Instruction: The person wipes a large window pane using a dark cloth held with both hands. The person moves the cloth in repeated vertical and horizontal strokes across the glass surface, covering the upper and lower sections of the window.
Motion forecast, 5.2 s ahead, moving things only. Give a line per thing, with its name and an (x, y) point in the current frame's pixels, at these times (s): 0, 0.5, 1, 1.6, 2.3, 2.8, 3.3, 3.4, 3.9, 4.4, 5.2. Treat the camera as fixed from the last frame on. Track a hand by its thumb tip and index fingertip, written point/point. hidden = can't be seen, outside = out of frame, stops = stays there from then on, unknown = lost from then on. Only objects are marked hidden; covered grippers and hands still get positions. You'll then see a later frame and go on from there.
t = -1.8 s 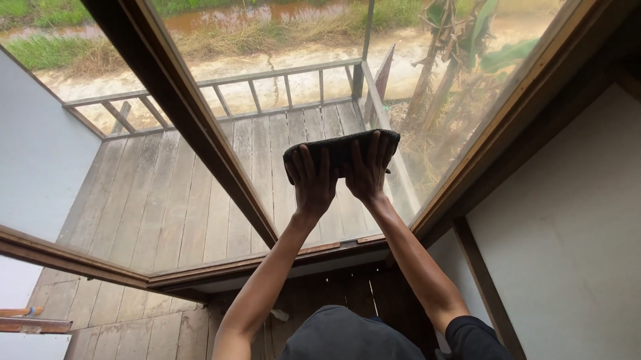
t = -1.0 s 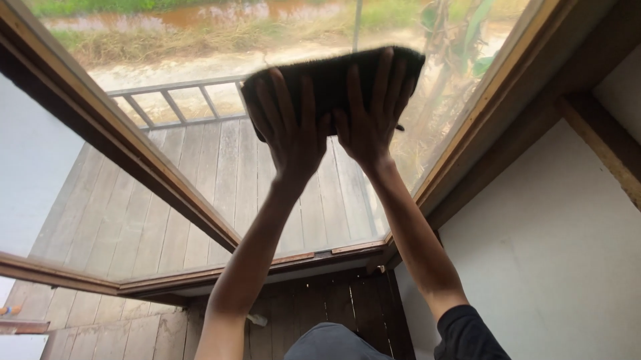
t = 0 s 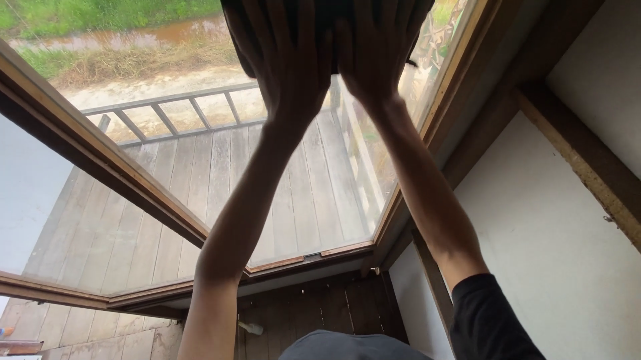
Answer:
dark cloth: (329, 15) (358, 54) (366, 131) (358, 124) (358, 45) (357, 138) (356, 148) (355, 149) (358, 152) (356, 159) (278, 188)
left hand: (330, 33)/outside (356, 75)/(333, 35) (360, 144)/(350, 121) (354, 136)/(343, 110) (356, 70)/(337, 33) (349, 151)/(342, 130) (347, 162)/(341, 141) (347, 165)/(342, 142) (351, 175)/(341, 157) (354, 181)/(338, 163) (270, 204)/(257, 190)
right hand: (339, 30)/outside (361, 75)/(382, 23) (364, 145)/(378, 112) (362, 132)/(373, 100) (364, 61)/(382, 13) (356, 147)/(368, 118) (355, 154)/(368, 131) (355, 155)/(369, 134) (358, 159)/(370, 138) (353, 166)/(365, 145) (280, 194)/(287, 180)

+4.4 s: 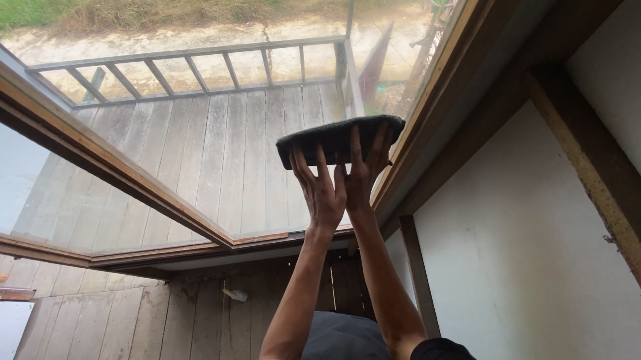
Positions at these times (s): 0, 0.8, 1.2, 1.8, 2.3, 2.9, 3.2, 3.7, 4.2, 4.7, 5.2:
dark cloth: (340, 141) (255, 165) (235, 169) (125, 95) (198, 168) (191, 151) (199, 146) (255, 176) (271, 105) (313, 160) (328, 150)
left hand: (337, 166)/(320, 144) (247, 182)/(231, 166) (222, 187)/(210, 170) (130, 128)/(82, 96) (197, 189)/(176, 169) (186, 184)/(170, 159) (185, 176)/(170, 153) (251, 193)/(234, 175) (265, 137)/(244, 110) (304, 176)/(291, 161) (321, 172)/(306, 156)
right hand: (338, 149)/(352, 126) (256, 172)/(265, 158) (238, 175)/(245, 160) (135, 105)/(145, 77) (194, 174)/(212, 159) (201, 159)/(201, 142) (211, 153)/(212, 136) (260, 183)/(269, 166) (277, 116)/(292, 89) (314, 166)/(326, 150) (331, 159)/(339, 139)

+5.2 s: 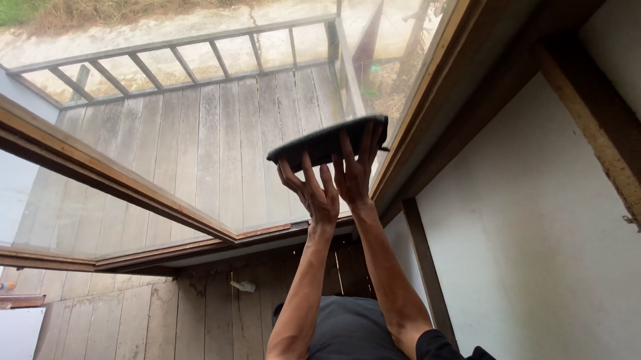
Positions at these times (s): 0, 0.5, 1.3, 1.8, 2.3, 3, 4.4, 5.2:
dark cloth: (330, 143) (350, 89) (343, 164) (342, 93) (342, 146) (326, 138) (227, 175) (194, 146)
left hand: (324, 166)/(307, 150) (344, 124)/(320, 96) (344, 180)/(327, 165) (338, 128)/(313, 95) (343, 167)/(326, 146) (330, 159)/(307, 137) (223, 192)/(204, 174) (185, 181)/(153, 153)
right hand: (333, 151)/(340, 131) (351, 105)/(371, 67) (343, 171)/(356, 150) (345, 110)/(362, 73) (338, 151)/(357, 131) (322, 144)/(340, 119) (231, 180)/(242, 160) (207, 169)/(218, 149)

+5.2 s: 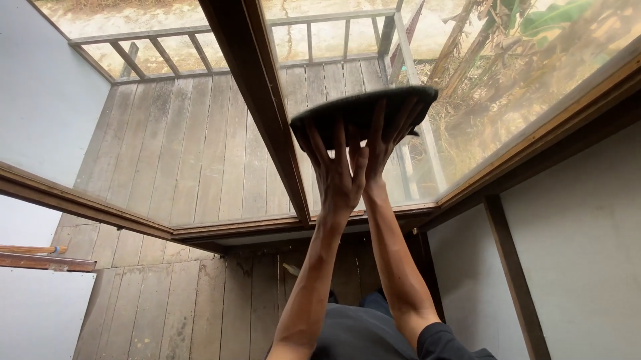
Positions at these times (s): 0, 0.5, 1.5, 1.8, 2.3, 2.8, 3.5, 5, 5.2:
dark cloth: (362, 118) (353, 152) (382, 157) (432, 114) (431, 143) (445, 131) (443, 154) (467, 150) (482, 132)
left hand: (366, 151)/(340, 120) (356, 177)/(338, 151) (382, 180)/(373, 161) (429, 150)/(416, 124) (408, 164)/(416, 147) (424, 150)/(419, 135) (431, 164)/(426, 151) (454, 169)/(454, 149) (468, 149)/(469, 128)
right hand: (348, 145)/(375, 124) (344, 153)/(371, 136) (376, 158)/(406, 141) (418, 115)/(461, 92) (427, 144)/(461, 128) (446, 132)/(482, 115) (443, 155)/(473, 140) (466, 156)/(497, 137) (477, 134)/(518, 115)

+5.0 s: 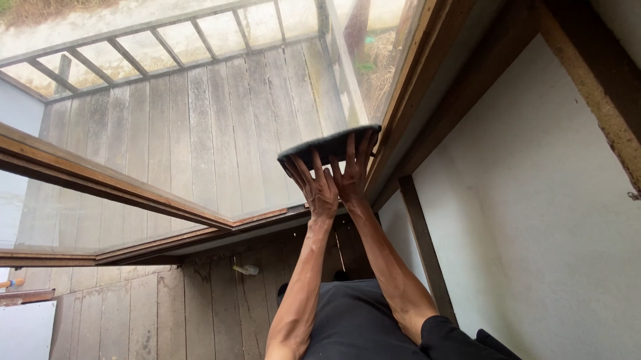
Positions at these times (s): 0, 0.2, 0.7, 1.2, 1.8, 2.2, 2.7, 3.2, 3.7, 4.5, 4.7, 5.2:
dark cloth: (330, 148) (326, 130) (321, 66) (333, 136) (328, 130) (312, 32) (319, 72) (329, 150) (307, 125) (282, 159) (278, 169) (229, 144)
left hand: (325, 168)/(315, 149) (321, 149)/(309, 129) (319, 89)/(291, 69) (326, 149)/(316, 134) (324, 146)/(311, 128) (312, 67)/(274, 32) (317, 96)/(295, 69) (324, 168)/(315, 148) (312, 149)/(288, 125) (286, 174)/(265, 157) (280, 184)/(264, 166) (232, 169)/(209, 145)
right hand: (330, 154)/(351, 132) (325, 133)/(352, 109) (324, 80)/(356, 42) (330, 141)/(353, 119) (330, 134)/(352, 107) (321, 42)/outside (325, 88)/(349, 49) (328, 156)/(347, 135) (303, 131)/(326, 103) (282, 162)/(298, 142) (276, 171)/(292, 152) (229, 146)/(242, 120)

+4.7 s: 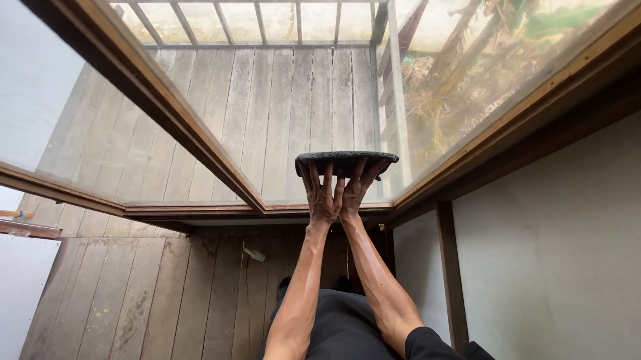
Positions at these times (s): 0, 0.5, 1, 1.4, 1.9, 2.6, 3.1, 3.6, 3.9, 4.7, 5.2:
dark cloth: (346, 165) (324, 131) (290, 110) (281, 159) (264, 135) (263, 114) (280, 165) (292, 129) (312, 84) (342, 160) (392, 93)
left hand: (343, 180)/(333, 159) (320, 156)/(305, 127) (289, 139)/(266, 106) (276, 176)/(263, 156) (261, 160)/(242, 132) (263, 140)/(239, 112) (277, 182)/(266, 163) (288, 157)/(267, 126) (310, 122)/(280, 82) (342, 178)/(331, 157) (393, 125)/(372, 87)
right hand: (340, 167)/(366, 152) (318, 133)/(346, 112) (288, 117)/(310, 93) (279, 163)/(296, 146) (264, 139)/(284, 115) (255, 116)/(286, 95) (277, 167)/(295, 154) (289, 136)/(317, 118) (305, 107)/(343, 81) (337, 159)/(363, 146) (375, 92)/(428, 69)

